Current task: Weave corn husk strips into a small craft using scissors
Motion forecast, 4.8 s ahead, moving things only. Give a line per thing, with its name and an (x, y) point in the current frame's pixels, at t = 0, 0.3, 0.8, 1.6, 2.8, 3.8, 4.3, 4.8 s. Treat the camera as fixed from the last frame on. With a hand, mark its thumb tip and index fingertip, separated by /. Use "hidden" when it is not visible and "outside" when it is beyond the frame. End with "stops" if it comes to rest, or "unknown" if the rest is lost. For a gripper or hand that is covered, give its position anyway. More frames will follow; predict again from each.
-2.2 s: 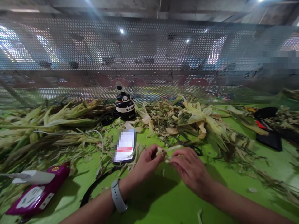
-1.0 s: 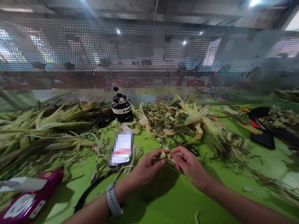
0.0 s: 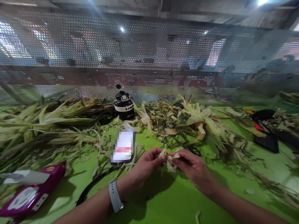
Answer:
small woven corn husk strip craft: (169, 158) (168, 158) (168, 157) (169, 155) (172, 158) (175, 165) (173, 165) (174, 169)
left hand: (169, 157)/(166, 156) (170, 157)/(163, 154) (170, 156)/(164, 156) (168, 159)/(166, 157) (168, 163)/(170, 160) (171, 174)/(175, 173) (177, 170)/(176, 181) (178, 170)/(178, 182)
right hand: (173, 162)/(169, 159) (172, 162)/(169, 161) (170, 159)/(168, 159) (171, 160)/(172, 154) (171, 162)/(171, 154) (171, 158)/(175, 162) (171, 158)/(174, 162) (173, 151)/(175, 159)

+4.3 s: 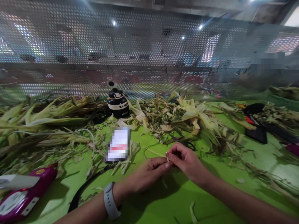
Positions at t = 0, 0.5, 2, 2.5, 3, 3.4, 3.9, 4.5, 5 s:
small woven corn husk strip craft: (168, 161) (169, 164) (171, 170) (159, 144) (159, 145) (157, 144) (160, 151) (166, 159) (166, 162)
left hand: (171, 165)/(171, 176) (173, 165)/(173, 177) (180, 178)/(172, 185) (163, 150)/(163, 147) (164, 149)/(165, 153) (160, 146)/(162, 146) (166, 151)/(163, 151) (169, 159)/(170, 162) (174, 174)/(172, 181)
right hand: (166, 154)/(169, 158) (168, 147)/(170, 154) (164, 157)/(165, 159) (170, 153)/(171, 159) (159, 167)/(163, 171) (160, 168)/(164, 172) (166, 155)/(166, 160) (169, 147)/(173, 162) (162, 162)/(157, 160)

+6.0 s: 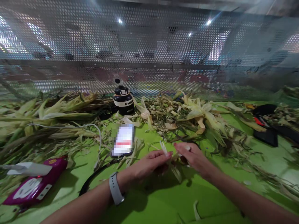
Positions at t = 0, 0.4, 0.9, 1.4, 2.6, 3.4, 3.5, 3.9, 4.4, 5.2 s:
small woven corn husk strip craft: (171, 157) (171, 158) (165, 144) (163, 144) (170, 157) (173, 161) (171, 159) (171, 157) (165, 147) (162, 145)
left hand: (173, 154)/(171, 166) (174, 157)/(171, 167) (166, 147)/(170, 144) (164, 144)/(166, 143) (175, 158)/(174, 166) (177, 161)/(173, 171) (173, 154)/(171, 166) (175, 157)/(169, 167) (168, 146)/(164, 154) (163, 142)/(163, 150)
right hand: (174, 144)/(181, 157) (176, 143)/(181, 155) (165, 158)/(167, 167) (166, 161)/(172, 172) (176, 143)/(182, 160) (174, 144)/(170, 148) (175, 143)/(173, 150) (174, 145)/(174, 151) (167, 156)/(175, 164) (168, 156)/(174, 166)

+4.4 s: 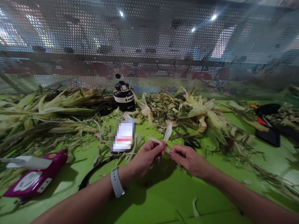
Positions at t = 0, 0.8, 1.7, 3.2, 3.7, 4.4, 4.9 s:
small woven corn husk strip craft: (165, 145) (162, 142) (168, 151) (166, 146) (162, 141) (162, 143) (168, 147)
left hand: (168, 144)/(164, 152) (164, 140)/(163, 148) (168, 153)/(168, 151) (164, 147)/(163, 142) (163, 142)/(158, 139) (165, 143)/(165, 143) (167, 152)/(172, 143)
right hand: (168, 153)/(175, 162) (169, 154)/(174, 164) (172, 149)/(170, 155) (179, 138)/(178, 144) (165, 157)/(163, 151) (171, 151)/(170, 152) (173, 146)/(172, 150)

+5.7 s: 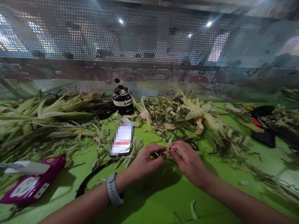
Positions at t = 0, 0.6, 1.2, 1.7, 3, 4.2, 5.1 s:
left hand: (167, 156)/(171, 153) (166, 151)/(166, 148) (164, 155)/(165, 152) (169, 159)/(171, 154) (167, 151)/(165, 149) (169, 154)/(165, 151) (169, 155)/(164, 152)

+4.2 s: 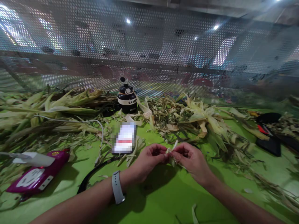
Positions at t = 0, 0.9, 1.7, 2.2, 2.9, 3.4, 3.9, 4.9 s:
left hand: (172, 156)/(168, 152) (172, 156)/(167, 153) (172, 156)/(166, 155) (171, 157)/(167, 156) (170, 157)/(168, 158) (168, 153)/(168, 148) (168, 153)/(172, 154) (165, 150)/(164, 155)

